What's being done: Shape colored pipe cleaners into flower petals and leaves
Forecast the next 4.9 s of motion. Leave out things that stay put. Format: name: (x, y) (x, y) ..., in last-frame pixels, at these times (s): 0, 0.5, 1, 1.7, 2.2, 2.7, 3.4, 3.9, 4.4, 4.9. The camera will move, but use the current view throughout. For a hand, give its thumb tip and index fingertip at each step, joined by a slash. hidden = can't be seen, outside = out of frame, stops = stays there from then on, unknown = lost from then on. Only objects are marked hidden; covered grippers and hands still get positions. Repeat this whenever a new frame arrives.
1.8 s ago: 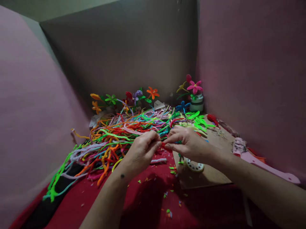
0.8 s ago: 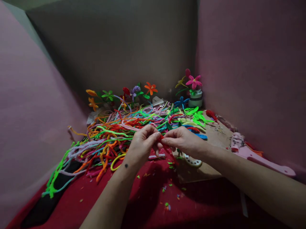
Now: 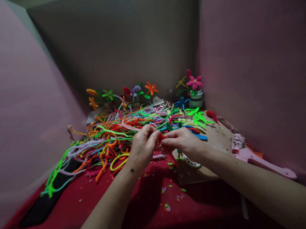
red pipe cleaner petal: (161, 138) (164, 136) (163, 135) (164, 142) (170, 129) (170, 130) (174, 126) (173, 129) (170, 132) (169, 132)
left hand: (162, 132)/(160, 137) (164, 132)/(165, 135) (162, 129)/(162, 131) (165, 132)/(165, 137) (170, 135)/(168, 138) (173, 138)/(172, 144) (168, 140)/(170, 133) (171, 140)/(174, 141) (168, 139)/(168, 140) (168, 143)/(169, 146)
right hand: (163, 143)/(162, 148) (163, 141)/(165, 148) (163, 138)/(163, 147) (163, 138)/(161, 146) (167, 129)/(166, 131) (167, 131)/(168, 131) (172, 126)/(177, 129) (171, 129)/(174, 131) (168, 131)/(171, 137) (169, 136)/(173, 140)

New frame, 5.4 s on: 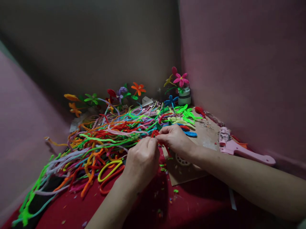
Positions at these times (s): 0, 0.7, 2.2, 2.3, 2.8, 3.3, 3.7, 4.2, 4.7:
left hand: (155, 146)/(157, 150) (156, 147)/(158, 150) (158, 145)/(155, 150) (158, 144)/(154, 145) (155, 144)/(155, 130) (156, 147)/(157, 135) (156, 138)/(158, 141) (158, 140)/(157, 146) (152, 136)/(154, 142)
right hand: (158, 139)/(160, 142) (158, 141)/(160, 143) (153, 138)/(158, 143) (152, 137)/(157, 142) (155, 133)/(157, 133) (155, 130)/(158, 134) (153, 134)/(157, 139) (157, 128)/(158, 134) (154, 132)/(155, 137)

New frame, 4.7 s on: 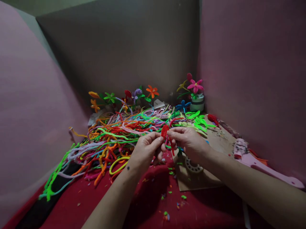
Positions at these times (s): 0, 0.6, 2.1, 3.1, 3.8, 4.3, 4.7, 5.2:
red pipe cleaner petal: (165, 132) (162, 132) (169, 137) (167, 139) (165, 134) (161, 142) (162, 144) (161, 141)
left hand: (165, 137)/(166, 143) (165, 139)/(163, 141) (169, 141)/(170, 142) (169, 144)/(167, 148) (164, 138)/(159, 133) (163, 140)/(162, 140) (165, 140)/(163, 143) (162, 140)/(162, 145)
right hand: (168, 133)/(168, 138) (168, 133)/(169, 135) (168, 132)/(169, 136) (167, 134)/(167, 137) (164, 139)/(163, 141) (161, 147)/(164, 155) (160, 150)/(162, 156) (160, 150)/(160, 155)

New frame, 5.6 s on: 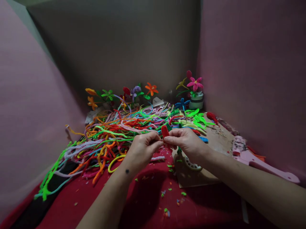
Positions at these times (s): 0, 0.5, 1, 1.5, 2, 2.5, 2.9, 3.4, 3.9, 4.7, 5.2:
red pipe cleaner petal: (165, 133) (170, 127) (171, 129) (171, 125) (161, 134) (163, 137) (162, 142) (161, 140) (163, 138) (164, 137) (168, 132)
left hand: (164, 144)/(162, 148) (160, 131)/(158, 133) (177, 140)/(174, 144) (173, 144)/(168, 136) (163, 136)/(163, 138) (166, 137)/(166, 139) (162, 137)/(162, 137) (162, 136)/(162, 137) (162, 133)/(161, 134) (165, 139)/(166, 142) (165, 137)/(164, 139)
right hand: (164, 139)/(168, 144) (167, 130)/(170, 137) (168, 134)/(168, 136) (169, 128)/(173, 135) (163, 142)/(166, 147) (166, 146)/(170, 150) (164, 147)/(170, 152) (164, 147)/(168, 153) (163, 143)/(169, 149) (166, 146)/(168, 147) (167, 140)/(167, 141)

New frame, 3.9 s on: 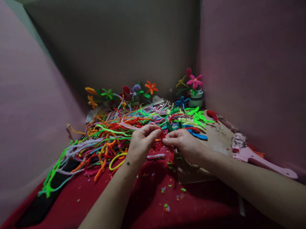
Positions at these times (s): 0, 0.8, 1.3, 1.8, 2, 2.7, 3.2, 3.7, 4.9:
red pipe cleaner petal: (162, 136) (163, 135) (167, 130) (167, 131) (168, 128) (168, 131) (170, 126) (170, 128) (163, 130)
left hand: (162, 131)/(161, 132) (165, 136)/(165, 140) (165, 135)/(164, 137) (167, 140)/(166, 145) (159, 129)/(161, 133) (166, 137)/(164, 143) (158, 130)/(164, 137) (166, 140)/(168, 144) (165, 134)/(166, 135)
right hand: (162, 140)/(168, 146) (165, 144)/(167, 145) (166, 138)/(167, 139) (168, 139)/(171, 140) (166, 135)/(169, 136) (166, 133)/(167, 137) (166, 131)/(165, 132) (167, 132)/(169, 136) (162, 139)/(166, 144)

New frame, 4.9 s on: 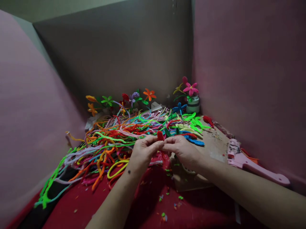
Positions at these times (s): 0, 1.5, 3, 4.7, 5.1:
red pipe cleaner petal: (161, 137) hidden (181, 134) stops
red pipe cleaner: hidden hidden hidden (113, 124) (119, 132)
left hand: (162, 142)/(164, 142) (168, 124)/(168, 128) (112, 129)/(114, 131) (85, 127)/(89, 131) (89, 132)/(87, 136)
right hand: (159, 147)/(163, 152) (220, 101)/(215, 116) (132, 143)/(128, 145) (141, 112)/(139, 112) (143, 122)/(145, 123)

